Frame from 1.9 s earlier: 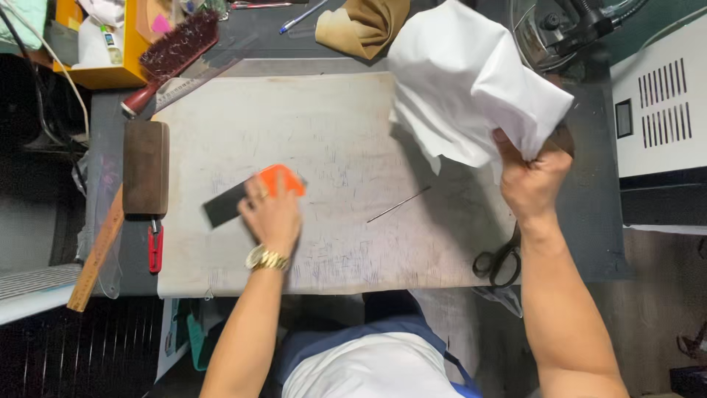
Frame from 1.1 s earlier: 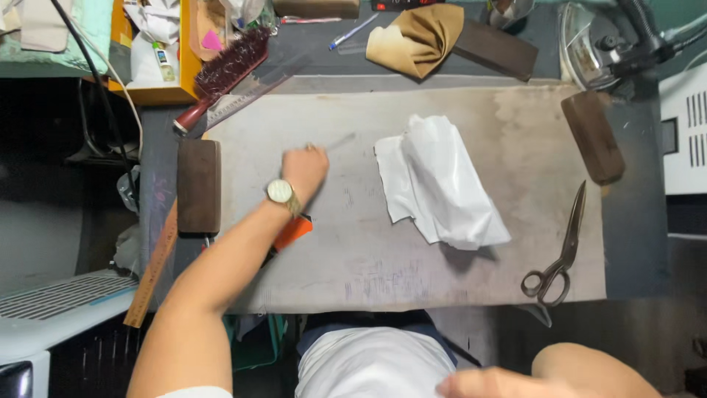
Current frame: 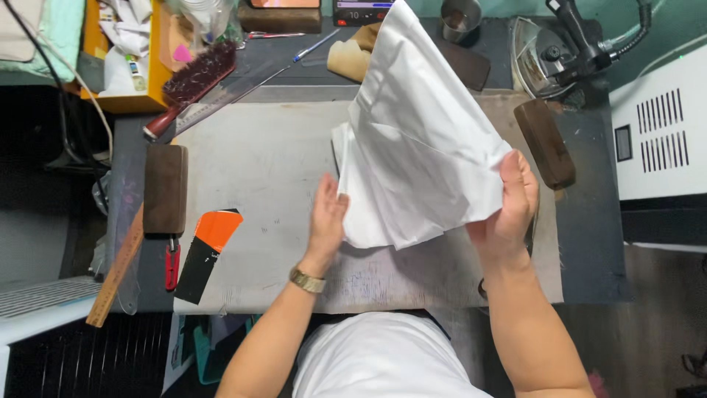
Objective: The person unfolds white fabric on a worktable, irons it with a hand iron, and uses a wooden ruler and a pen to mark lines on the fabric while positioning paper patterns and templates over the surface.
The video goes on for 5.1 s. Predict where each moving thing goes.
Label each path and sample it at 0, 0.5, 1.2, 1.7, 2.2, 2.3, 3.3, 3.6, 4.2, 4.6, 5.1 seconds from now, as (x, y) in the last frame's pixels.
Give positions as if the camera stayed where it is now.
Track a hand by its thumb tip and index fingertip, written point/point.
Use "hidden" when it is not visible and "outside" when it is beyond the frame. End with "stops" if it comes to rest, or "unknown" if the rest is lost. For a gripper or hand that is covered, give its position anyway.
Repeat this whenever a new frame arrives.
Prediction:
white fabric piece: (414, 144) (503, 130) (394, 95) (362, 118) (359, 124) (371, 137) (380, 163) (384, 172) (353, 164) (323, 151) (336, 158)
left hand: (337, 198)/(318, 176) (377, 145)/(319, 91) (186, 101)/(209, 109) (334, 216)/(325, 193) (309, 151)/(318, 126) (331, 142)/(343, 120) (300, 222)/(290, 221) (351, 208)/(366, 183) (247, 145)/(243, 134) (219, 99)/(221, 76) (281, 169)/(275, 148)
right hand: (510, 146)/(492, 164) (644, 104)/(595, 81) (600, 136)/(592, 125) (440, 115)/(455, 106) (400, 177)/(394, 176) (391, 215)/(383, 213) (371, 186)/(381, 169) (359, 232)/(369, 216) (363, 230)/(375, 216) (354, 225)/(368, 213) (351, 224)/(364, 210)

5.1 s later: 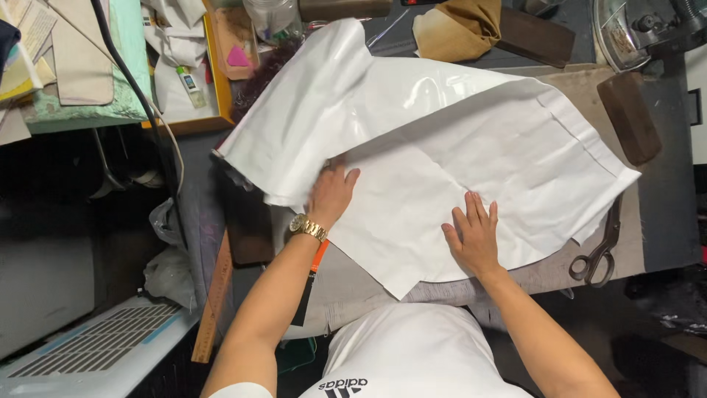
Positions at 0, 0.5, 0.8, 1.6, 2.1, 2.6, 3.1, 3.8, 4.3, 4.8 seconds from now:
white fabric piece: (425, 160) (420, 170) (429, 171) (400, 168) (397, 166) (409, 167) (404, 181) stops
orange and black template: (313, 271) (313, 271) (313, 271) (313, 271) (313, 271) (313, 271) (313, 271) (313, 271) (313, 271) (303, 286)
dark rectangular weight block: (536, 39) (536, 39) (536, 39) (536, 39) (536, 39) (536, 39) (542, 91) (515, 172) (415, 132) (415, 132)
steam iron: (638, 31) (638, 31) (638, 31) (638, 31) (638, 31) (638, 31) (638, 31) (638, 31) (620, 24) hidden
left hand: (356, 174)/(344, 152) (364, 180)/(357, 161) (419, 206)/(403, 184) (383, 211)/(368, 190) (420, 224)/(411, 206) (454, 218)/(444, 201) (454, 244)/(452, 228) (486, 201)/(503, 181) (426, 188)/(432, 159) (352, 262)/(351, 250)
right hand: (442, 226)/(453, 210) (520, 203)/(528, 194) (607, 208)/(613, 195) (531, 203)/(537, 188) (608, 125)/(639, 102) (584, 68)/(598, 51) (548, 113)/(563, 94) (656, 52)/(670, 28) outside unknown

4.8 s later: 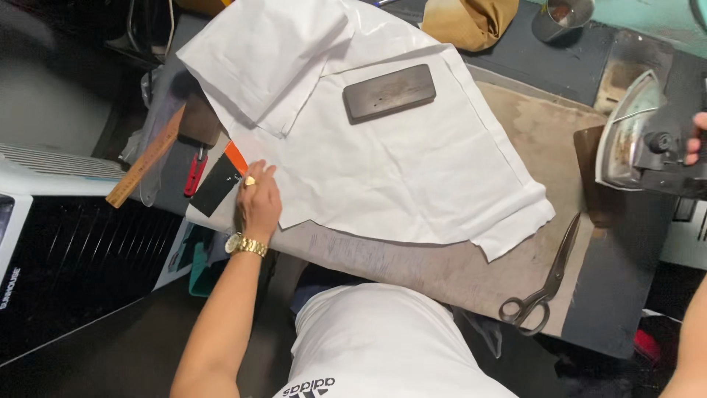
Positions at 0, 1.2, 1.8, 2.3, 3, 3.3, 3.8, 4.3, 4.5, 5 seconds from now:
orange and black template: (221, 177) (218, 169) (215, 178) (211, 177) (217, 176) (216, 175) (215, 178) (217, 176) (217, 176) (206, 172)
steam iron: hidden (320, 174) (281, 208) (257, 218) (447, 196) (435, 231) (405, 177) (373, 213) (362, 172) (279, 216)
left hand: (276, 183)/(281, 173) (211, 181)/(219, 172) (211, 192)/(214, 183) (201, 190)/(203, 179) (223, 181)/(224, 171) (223, 180)/(224, 172) (223, 182)/(224, 176) (221, 181)/(222, 176) (222, 181)/(224, 175) (216, 184)/(212, 168)

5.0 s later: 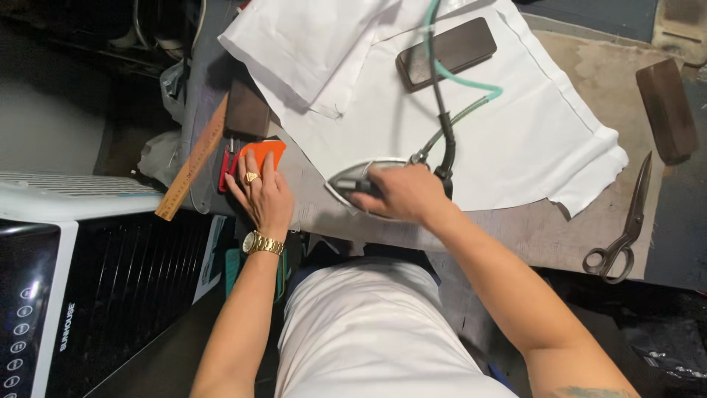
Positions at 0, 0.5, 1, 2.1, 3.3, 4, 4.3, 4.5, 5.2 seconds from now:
orange and black template: (258, 161) (259, 160) (267, 156) stops
steam iron: (373, 190) (387, 148) (568, 160) (612, 107) (601, 100) (506, 153) (587, 105) (632, 129) (545, 187)
left hand: (275, 171)/(268, 154) (273, 173)/(274, 158) (282, 170)/(280, 155) (292, 168)/(278, 157) stops
right hand: (355, 186)/(382, 183) (375, 131)/(404, 140) (578, 123)/(587, 149) (613, 74)/(625, 93) (607, 62)/(618, 85) (487, 144)/(504, 143) (591, 66)/(597, 88) (646, 91)/(649, 117) (528, 194)/(559, 186)

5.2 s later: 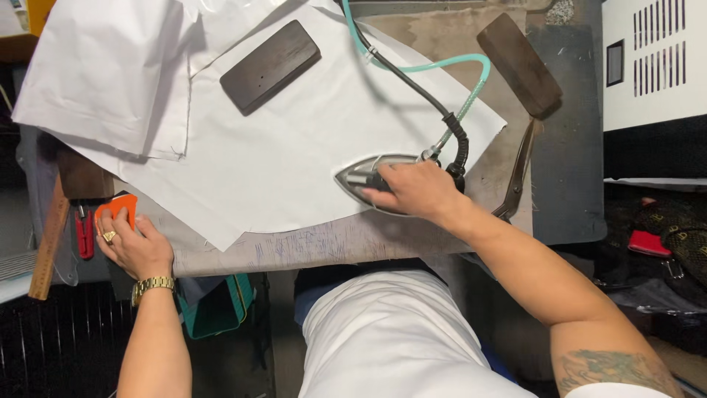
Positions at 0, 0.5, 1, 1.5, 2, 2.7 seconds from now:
steam iron: (383, 184) (465, 108) (346, 134) (187, 199) (183, 227) (198, 231)
left hand: (140, 218)/(124, 209) (141, 217)/(125, 209) (140, 221)/(125, 213) (123, 229)/(118, 216) (111, 231)/(110, 217) (113, 229)/(107, 217)
right hand: (367, 195)/(398, 179) (461, 73)/(485, 90) (330, 119)/(365, 111) (155, 201)/(194, 185) (152, 232)/(194, 215) (172, 236)/(210, 222)

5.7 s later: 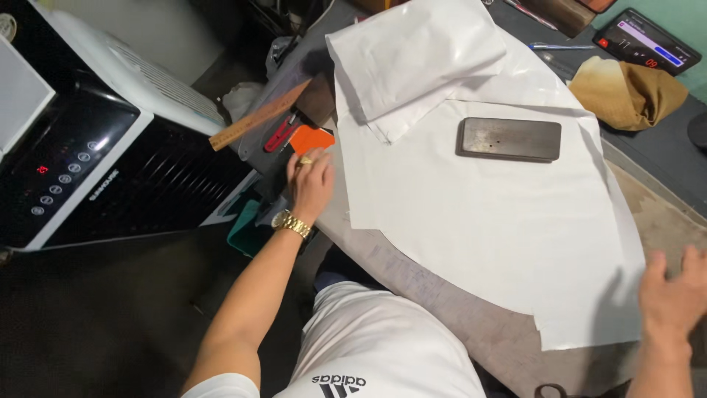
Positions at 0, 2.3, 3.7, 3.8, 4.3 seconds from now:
wooden ruler: (261, 115) hidden (451, 234) (448, 237) (438, 241)
blue ballpoint pen: (561, 46) (561, 46) hidden hidden (598, 354)
right hand: (663, 255)/(695, 250) (327, 189)/(329, 168) (584, 126)/(584, 147) (596, 187)/(581, 212) (639, 361)/(595, 333)

